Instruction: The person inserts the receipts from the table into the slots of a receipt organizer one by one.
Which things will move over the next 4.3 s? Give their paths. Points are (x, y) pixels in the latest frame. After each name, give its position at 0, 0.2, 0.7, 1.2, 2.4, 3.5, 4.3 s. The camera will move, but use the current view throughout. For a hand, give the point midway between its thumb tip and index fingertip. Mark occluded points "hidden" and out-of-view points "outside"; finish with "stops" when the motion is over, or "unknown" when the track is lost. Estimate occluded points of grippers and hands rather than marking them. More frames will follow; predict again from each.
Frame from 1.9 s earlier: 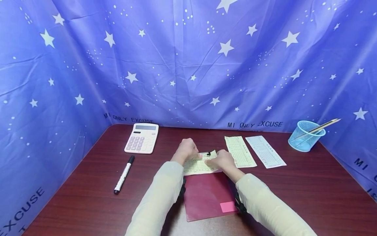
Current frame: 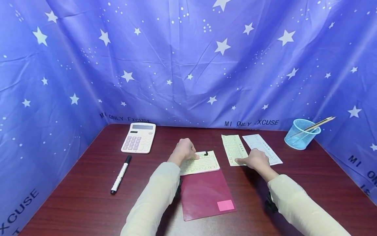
yellow paper receipt: (236, 150) (236, 150) (236, 150) (237, 149) (214, 164) (198, 169) (198, 165)
right hand: (247, 163) (247, 162) (248, 160) (249, 158) (228, 155) (215, 166) (213, 164)

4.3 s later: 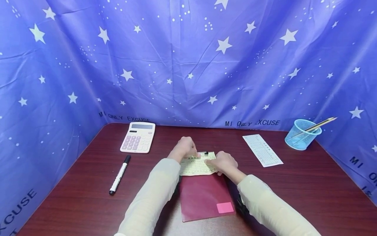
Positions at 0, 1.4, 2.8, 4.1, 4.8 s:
yellow paper receipt: (198, 166) (200, 165) (204, 159) stops
white paper receipt: (263, 150) (263, 150) (262, 150) (265, 147) (255, 141)
right hand: (213, 165) (222, 162) (281, 158) (281, 161) (276, 146)

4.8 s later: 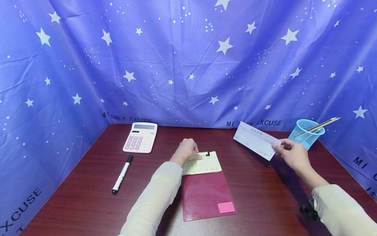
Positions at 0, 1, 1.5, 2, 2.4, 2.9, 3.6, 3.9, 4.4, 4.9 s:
white paper receipt: (257, 141) (214, 170) (204, 173) (203, 172) (203, 173) (202, 173) stops
right hand: (278, 146) (230, 161) (218, 167) (218, 166) (221, 169) (218, 163) (216, 168) (215, 165) (215, 171) (215, 166)

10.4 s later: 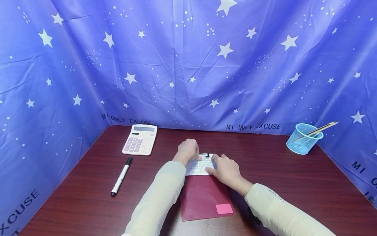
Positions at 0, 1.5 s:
left hand: (202, 159) (185, 172)
right hand: (212, 167) (215, 176)

